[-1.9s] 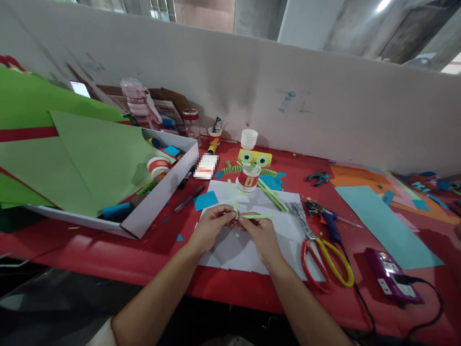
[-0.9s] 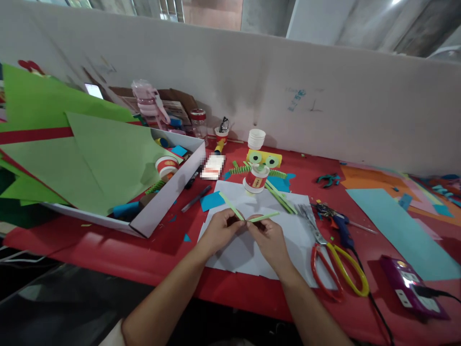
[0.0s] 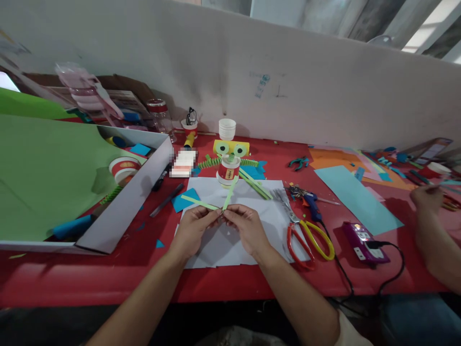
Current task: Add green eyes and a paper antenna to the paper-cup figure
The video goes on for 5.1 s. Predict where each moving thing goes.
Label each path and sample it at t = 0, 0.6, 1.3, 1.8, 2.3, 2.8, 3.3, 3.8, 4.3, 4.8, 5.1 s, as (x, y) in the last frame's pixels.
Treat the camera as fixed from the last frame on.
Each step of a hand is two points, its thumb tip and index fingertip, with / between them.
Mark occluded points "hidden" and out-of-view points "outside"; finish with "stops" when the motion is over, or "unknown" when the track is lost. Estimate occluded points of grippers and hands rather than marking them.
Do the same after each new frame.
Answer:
left hand: (223, 211)/(220, 218) (225, 216)/(223, 215) (223, 214)/(219, 216) (223, 214)/(221, 214) (224, 215)/(219, 213) (221, 212)/(217, 209) (219, 211)/(216, 213) (223, 213)/(222, 214) (220, 217)/(221, 217) (222, 217)/(220, 219) (220, 212)/(216, 213)
right hand: (224, 212)/(223, 212) (224, 213)/(225, 215) (222, 215)/(219, 214) (224, 212)/(225, 217) (225, 210)/(227, 219) (223, 214)/(222, 213) (223, 213)/(223, 213) (223, 214)/(223, 214) (228, 210)/(228, 211) (253, 195)/(252, 198) (218, 219)/(220, 212)

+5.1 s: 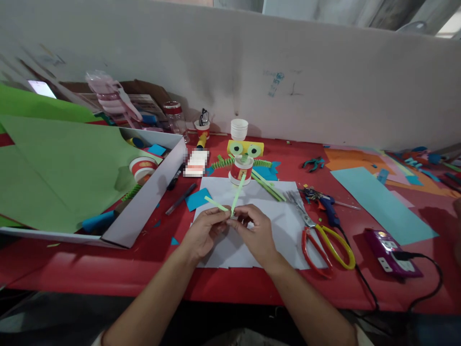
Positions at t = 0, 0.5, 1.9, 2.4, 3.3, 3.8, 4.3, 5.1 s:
right hand: (232, 219)/(234, 212) (233, 218)/(232, 219) (235, 213)/(237, 214) (237, 214)/(239, 214) (233, 216)/(232, 211) (236, 214)/(235, 214) (235, 212)/(235, 215) (255, 200)/(251, 208)

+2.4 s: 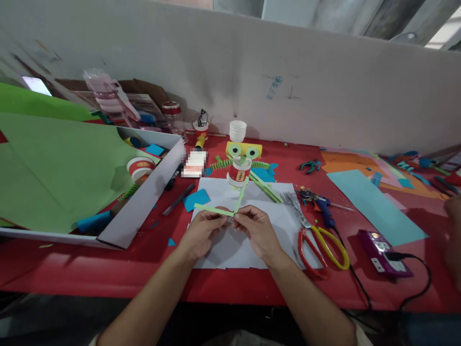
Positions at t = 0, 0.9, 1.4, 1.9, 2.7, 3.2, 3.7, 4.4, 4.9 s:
left hand: (232, 218)/(231, 217) (232, 212)/(231, 215) (234, 214)/(232, 211) (232, 212)/(229, 215) (233, 216)/(227, 213) (231, 211)/(226, 211) (231, 213)/(228, 208) stops
right hand: (234, 215)/(237, 215) (231, 217)/(230, 212) (233, 215)/(233, 215) (233, 213)/(233, 216) (253, 201)/(249, 209) (232, 214)/(232, 213) (236, 213)/(237, 212) (231, 217)/(229, 214) (233, 213)/(230, 213)

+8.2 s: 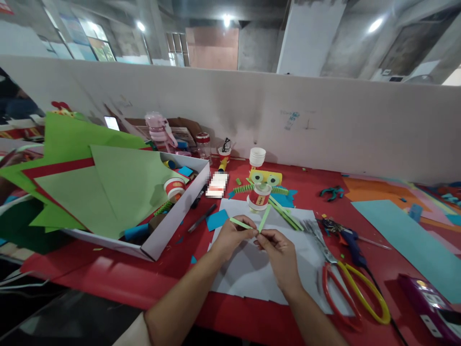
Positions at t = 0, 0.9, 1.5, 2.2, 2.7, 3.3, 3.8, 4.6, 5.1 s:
left hand: (259, 232)/(254, 229) (261, 234)/(257, 228) (260, 234)/(255, 229) (260, 237)/(257, 232) (261, 234)/(261, 232) (259, 235)/(258, 233) (257, 233)/(255, 232) (258, 237)/(256, 237) (259, 239)/(259, 239)
right hand: (258, 235)/(257, 235) (261, 235)/(262, 235) (261, 235)/(262, 234) (259, 236)/(260, 237) (259, 235)/(256, 234) (261, 232)/(260, 232) (279, 225)/(275, 226) (259, 238)/(258, 239) (259, 237)/(258, 237)

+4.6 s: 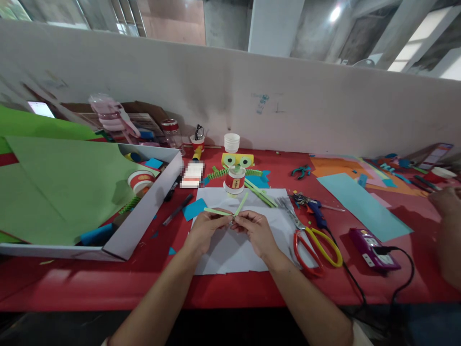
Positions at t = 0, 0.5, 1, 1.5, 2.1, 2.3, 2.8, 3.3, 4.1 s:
left hand: (235, 216)/(233, 217) (237, 217)/(236, 218) (229, 212)/(221, 219) (231, 212)/(226, 216) (234, 213)/(232, 216) stops
right hand: (235, 216)/(235, 218) (236, 215)/(235, 216) (227, 216)/(227, 216) (229, 215)/(228, 215) (234, 212)/(232, 213) (234, 211)/(232, 212) (234, 212)/(234, 213) (233, 213)/(235, 214) (233, 212)/(231, 209)

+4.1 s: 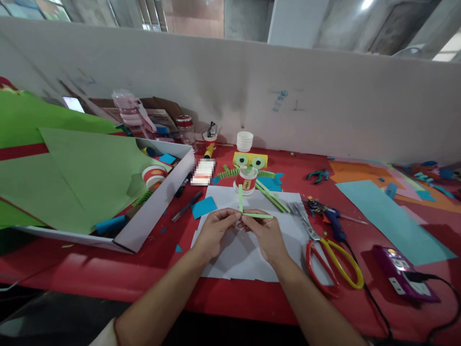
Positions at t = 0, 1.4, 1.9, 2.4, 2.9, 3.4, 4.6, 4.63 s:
left hand: (243, 214)/(242, 220) (242, 217)/(240, 218) (242, 223)/(239, 219) (240, 218)/(235, 218) (238, 215)/(235, 215) (239, 218)/(235, 206) (240, 216)/(238, 214) (240, 216)/(238, 215)
right hand: (242, 217)/(240, 213) (244, 212)/(244, 220) (248, 211)/(249, 220) (239, 221)/(239, 219) stops

